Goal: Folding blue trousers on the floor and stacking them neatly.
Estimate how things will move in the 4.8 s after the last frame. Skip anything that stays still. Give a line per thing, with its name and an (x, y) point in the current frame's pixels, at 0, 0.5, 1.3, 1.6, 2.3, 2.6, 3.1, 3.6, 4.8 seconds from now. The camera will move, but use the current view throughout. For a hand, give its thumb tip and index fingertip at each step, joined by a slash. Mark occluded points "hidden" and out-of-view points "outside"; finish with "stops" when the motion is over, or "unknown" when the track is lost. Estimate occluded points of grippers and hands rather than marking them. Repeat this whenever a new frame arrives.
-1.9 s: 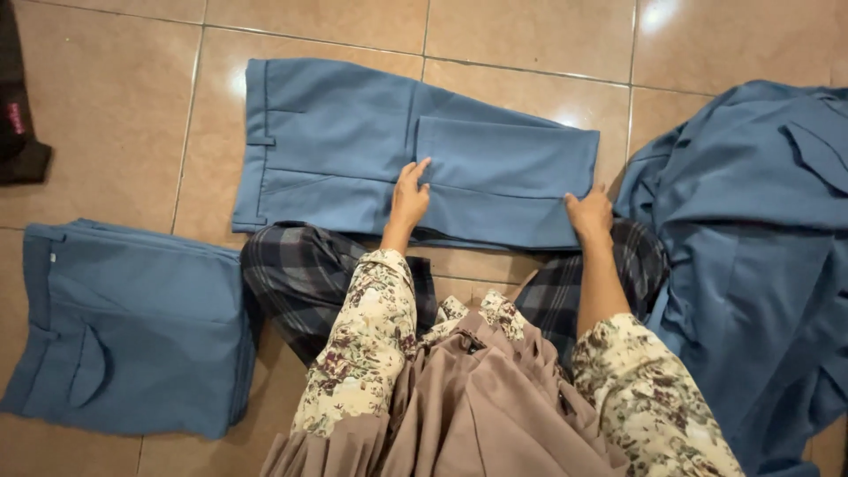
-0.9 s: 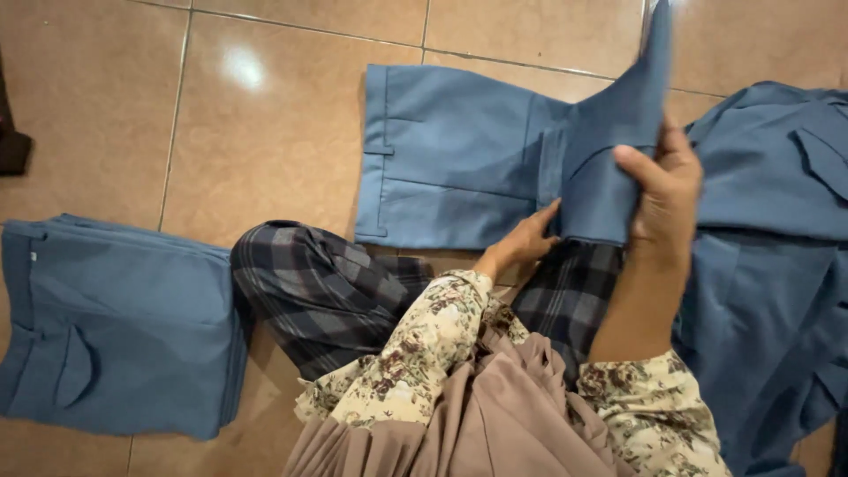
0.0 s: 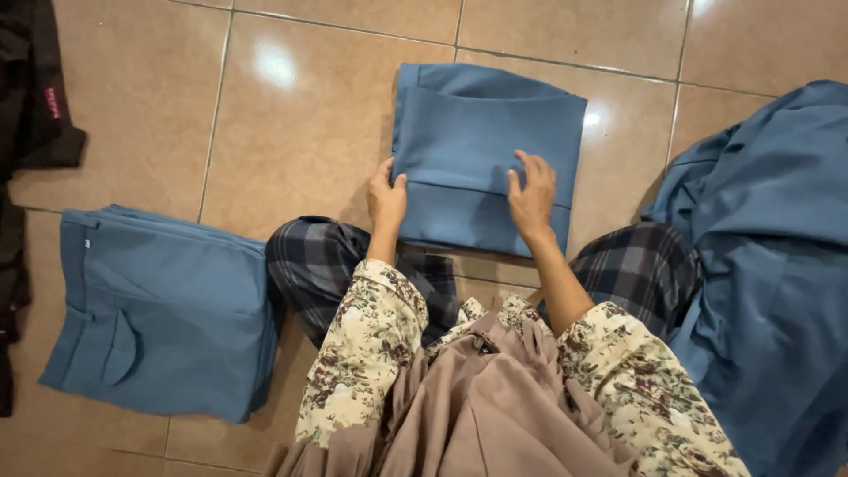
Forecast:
blue trousers: (488, 156) (489, 167) (473, 180) (435, 184) (484, 148) (482, 150) (501, 139) (493, 156) (361, 169)
left hand: (408, 179)/(395, 159) (422, 211)/(393, 188) (426, 201)/(420, 204) (415, 176)/(405, 173) (460, 114)/(450, 108) (391, 153)/(369, 154) (424, 150)/(405, 146) (414, 143)/(398, 148) (296, 174)/(285, 187)
right hand: (509, 174)/(512, 152) (515, 176)/(517, 154) (520, 241)/(515, 194) (511, 232)/(497, 222) (536, 198)/(539, 194) (535, 205)/(539, 202) (578, 176)/(567, 191) (565, 192)/(563, 200) (415, 161)/(417, 143)

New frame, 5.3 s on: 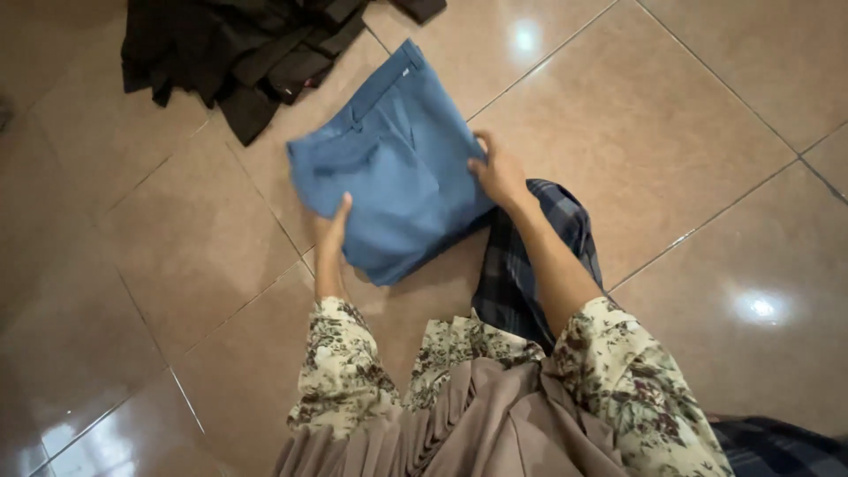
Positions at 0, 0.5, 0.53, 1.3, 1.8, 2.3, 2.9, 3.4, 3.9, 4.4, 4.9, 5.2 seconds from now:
blue trousers: (391, 170) (372, 159) (374, 158) (592, 254) stops
blue trousers: outside outside outside outside outside outside outside outside (751, 467) outside outside (745, 476)
left hand: (354, 190)/(332, 204) (351, 227)/(312, 229) (350, 223)/(311, 225) (557, 157)/(536, 120) (703, 254)/(709, 219) outside outside outside (726, 288)/(691, 263) (735, 301)/(728, 288) (695, 299)/(673, 270) (661, 269)/(647, 249)
right hand: (472, 165)/(480, 135) (460, 176)/(461, 147) (460, 175)/(461, 147) (609, 185)/(640, 160) (740, 304)/(778, 299) outside outside outside outside outside (761, 386)/(780, 391) (690, 381)/(706, 383)

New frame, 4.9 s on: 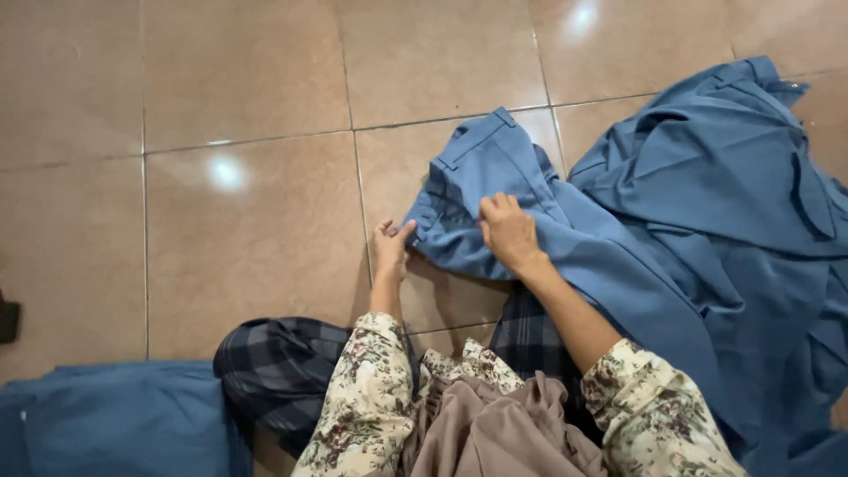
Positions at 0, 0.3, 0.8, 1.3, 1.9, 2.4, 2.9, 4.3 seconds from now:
blue trousers: (576, 252) (573, 251) (545, 245) (496, 231) (417, 216) (398, 227) (390, 238) (317, 229)
left hand: (413, 221)/(388, 220) (386, 226)/(368, 225) (404, 229)/(350, 222) (313, 195)/(272, 180) (218, 257)/(173, 268) (314, 263)/(344, 287) (330, 258)/(327, 258) (216, 293)/(172, 321)
right hand: (483, 225)/(487, 218) (463, 270)/(465, 263) (458, 271)/(441, 263) (484, 270)/(472, 269) (423, 265)/(405, 248) (383, 265)/(374, 256) (411, 312)/(388, 282) (485, 261)/(473, 235)

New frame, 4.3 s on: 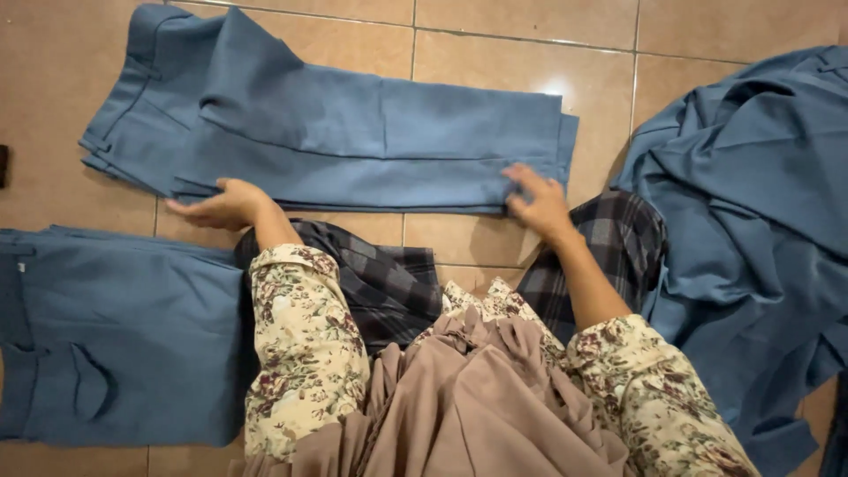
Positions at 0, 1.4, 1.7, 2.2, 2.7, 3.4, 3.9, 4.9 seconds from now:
blue trousers: (338, 133) (328, 133) (331, 130) (332, 132) (332, 134) (330, 144) (334, 138) (358, 155)
left hand: (220, 182)/(171, 202) (345, 179)/(333, 146) (346, 179)/(337, 147) (349, 177)/(336, 144) (439, 181)/(434, 155) (391, 181)/(380, 155) (398, 182)/(384, 153) (407, 178)/(416, 176)
right hand: (513, 201)/(506, 171) (534, 160)/(550, 153) (541, 167)/(557, 156) (539, 161)/(570, 134) (494, 177)/(503, 153) (525, 179)/(549, 161) (522, 164)/(548, 155) (442, 153)/(464, 108)

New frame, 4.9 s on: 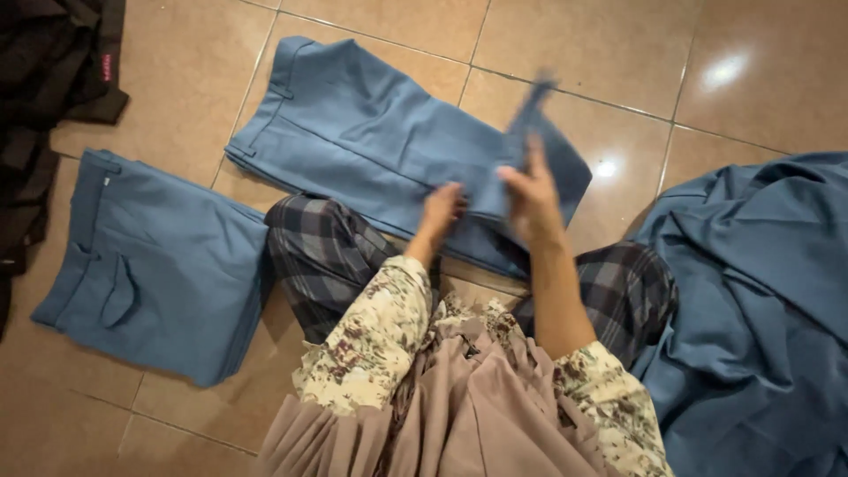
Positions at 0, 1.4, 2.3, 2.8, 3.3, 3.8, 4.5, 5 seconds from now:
blue trousers: (417, 159) (392, 150) (513, 173) (464, 171) (473, 167) (441, 162) (495, 130) (488, 124)
left hand: (457, 190)/(465, 190) (430, 195)/(419, 168) (492, 185)/(494, 176) (398, 178)/(389, 172) (403, 186)/(374, 177) (395, 161)/(389, 169) (487, 96)/(474, 77) (428, 163)/(407, 154)
right hand: (505, 171)/(533, 133) (535, 204)/(558, 195) (580, 151)/(608, 127) (467, 188)/(481, 164) (469, 235)/(499, 194) (497, 240)/(480, 192) (552, 201)/(566, 182) (530, 199)/(556, 186)

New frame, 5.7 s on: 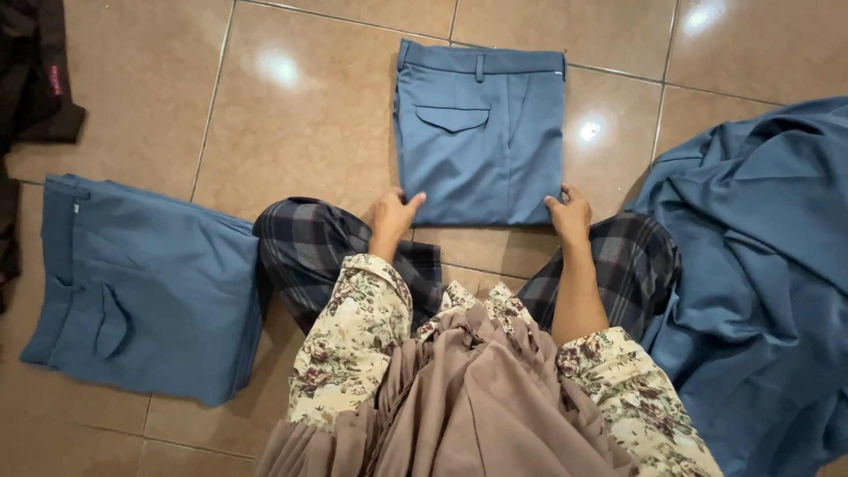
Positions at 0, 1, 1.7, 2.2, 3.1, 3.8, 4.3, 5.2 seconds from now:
blue trousers: (480, 135) (471, 136) (489, 136) (500, 143) (488, 136) (457, 137) (87, 309) (131, 333)
left hand: (420, 191)/(402, 195) (390, 132)/(384, 134) (411, 141)/(388, 126) (419, 215)/(395, 184) (432, 166)/(397, 168) (404, 150)/(395, 152) (67, 376)/(66, 377) (161, 332)/(114, 350)
right hand: (547, 197)/(561, 185) (543, 154)/(556, 152) (570, 132)/(584, 125) (586, 170)/(601, 152) (543, 191)/(568, 187) (502, 164)/(516, 155) (170, 245)/(165, 222) (195, 282)/(167, 252)

